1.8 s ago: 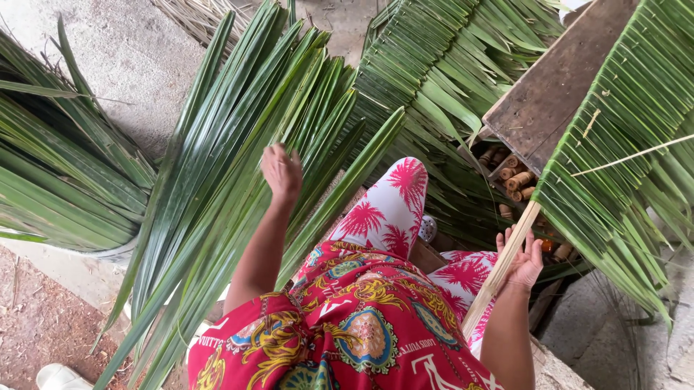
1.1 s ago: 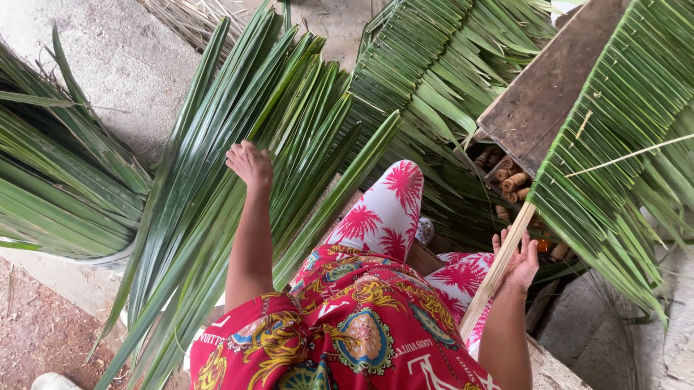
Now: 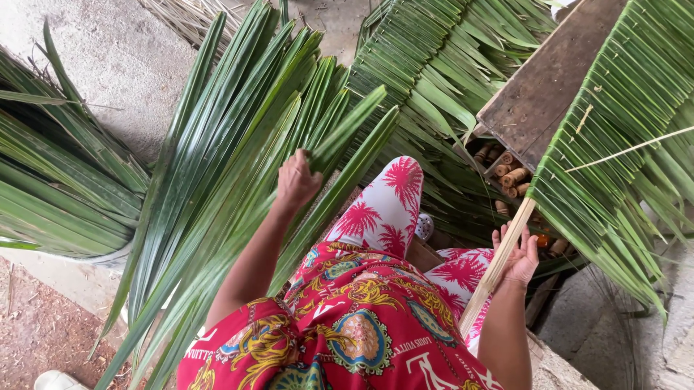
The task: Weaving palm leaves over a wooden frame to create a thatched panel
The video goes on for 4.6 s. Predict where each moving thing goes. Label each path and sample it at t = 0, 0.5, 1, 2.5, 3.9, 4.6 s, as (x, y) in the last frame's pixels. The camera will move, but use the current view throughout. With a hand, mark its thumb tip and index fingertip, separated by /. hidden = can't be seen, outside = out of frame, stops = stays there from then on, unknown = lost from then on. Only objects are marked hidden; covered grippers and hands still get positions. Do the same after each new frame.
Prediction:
small bunch of green palm leaves: (284, 195) (305, 203) (324, 212) (337, 219) (338, 220) (348, 208)
left hand: (318, 177)/(310, 159) (347, 188)/(328, 165) (369, 207)/(354, 173) (330, 165)/(324, 162) (349, 145)/(348, 134) (388, 165)/(388, 154)
right hand: (537, 233)/(525, 223) (536, 243)/(530, 239) (451, 214)/(453, 204) (374, 189)/(375, 185) (368, 187)/(372, 183) (363, 191)/(368, 183)

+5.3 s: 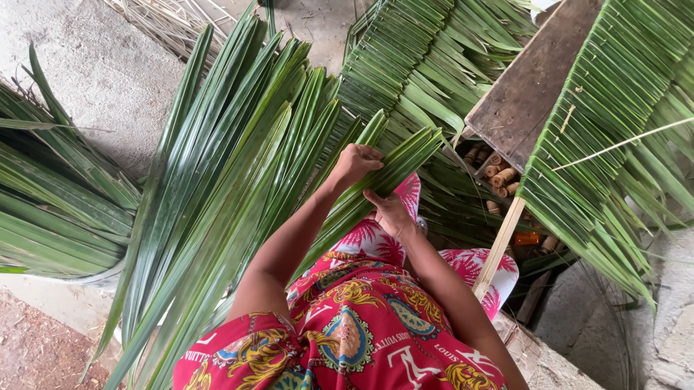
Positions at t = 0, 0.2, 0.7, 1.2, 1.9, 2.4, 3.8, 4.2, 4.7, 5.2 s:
small bunch of green palm leaves: (343, 214) (343, 214) (353, 207) (393, 155) (622, 45) (569, 218) (466, 196) (473, 198) stops
left hand: (386, 168)/(384, 157) (387, 167)/(386, 157) (385, 148)/(381, 141) (370, 180)/(360, 152) (414, 208)/(415, 183) (422, 216)/(423, 201) (493, 218)/(504, 208) (502, 226)/(524, 215) (497, 224)/(514, 214) (499, 227)/(515, 217)
right hand: (361, 190)/(364, 190) (361, 188)/(365, 189) (368, 178)/(374, 177) (453, 98)/(502, 106) outside (555, 198)/(578, 208) (522, 227)/(514, 236) (519, 226)/(511, 231) (529, 219)/(519, 225) (513, 215)/(501, 222)

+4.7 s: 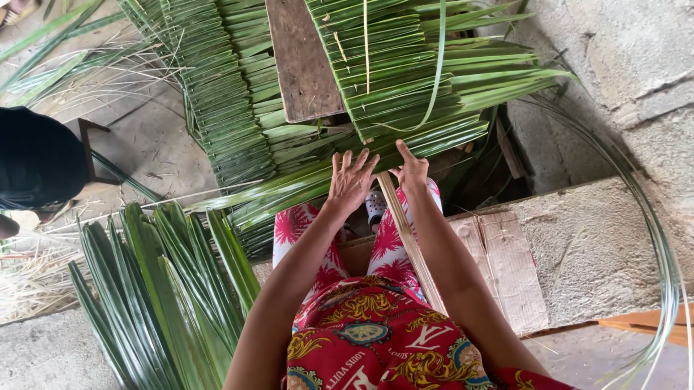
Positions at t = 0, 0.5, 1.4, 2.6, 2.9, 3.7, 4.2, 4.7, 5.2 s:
small bunch of green palm leaves: (347, 170) (349, 171) (358, 173) (418, 146) (422, 145) (424, 152) (423, 153) (418, 145) (418, 146)
left hand: (374, 176)/(377, 157) (377, 177)/(378, 159) (370, 161)/(360, 172) (385, 147)/(379, 152) (387, 144)/(381, 149) (375, 143)/(373, 149) (368, 175)/(388, 178) (366, 170)/(391, 181) (364, 169)/(391, 180)
right hand: (398, 141)/(403, 148) (393, 145)/(397, 154) (392, 147)/(400, 152) (423, 145)/(421, 170) (447, 129)/(440, 144) (447, 141)/(455, 156) (443, 140)/(455, 157) (439, 135)/(450, 149) (439, 135)/(450, 149)

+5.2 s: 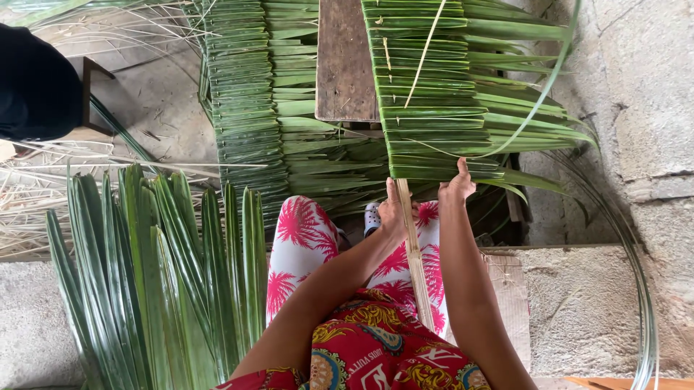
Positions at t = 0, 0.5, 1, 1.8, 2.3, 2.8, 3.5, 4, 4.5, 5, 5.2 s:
thin pale stitching strip: (562, 58) (562, 58) (562, 58) (562, 58) (562, 58) (566, 40) (635, 100) (508, 94) (579, 82) (555, 77) (613, 50)
left hand: (389, 179)/(411, 194) (381, 180)/(405, 195) (402, 149)/(393, 158) (405, 146)/(398, 152) (399, 134)/(395, 141) (409, 104)/(404, 101) (407, 128)/(405, 133) (409, 141)/(406, 142) (412, 138)/(409, 138) (407, 148)/(403, 147) (413, 144)/(408, 144)
right hand: (463, 162)/(468, 177) (464, 153)/(470, 169) (465, 154)/(466, 168) (428, 146)/(417, 158) (426, 147)/(431, 162) (423, 153)/(428, 169) (424, 151)/(427, 162) (426, 153)/(429, 162) (425, 153)/(427, 162) (425, 150)/(425, 162) (427, 157)/(429, 167)

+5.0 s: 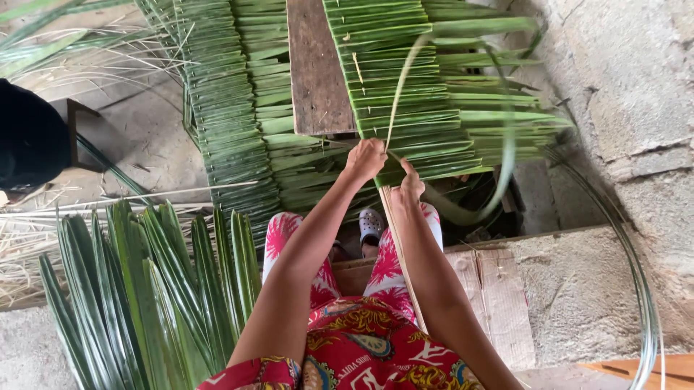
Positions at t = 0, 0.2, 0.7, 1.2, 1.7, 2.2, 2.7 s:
thin pale stitching strip: (503, 87) (549, 59) (521, 106) (521, 106) (521, 106) (521, 106) (479, 112)
left hand: (387, 159)/(383, 158) (391, 155)/(386, 156) (364, 162)/(366, 161) (378, 204)/(374, 207) (355, 183)/(365, 178) (381, 187)/(383, 190) (381, 187)/(383, 191)

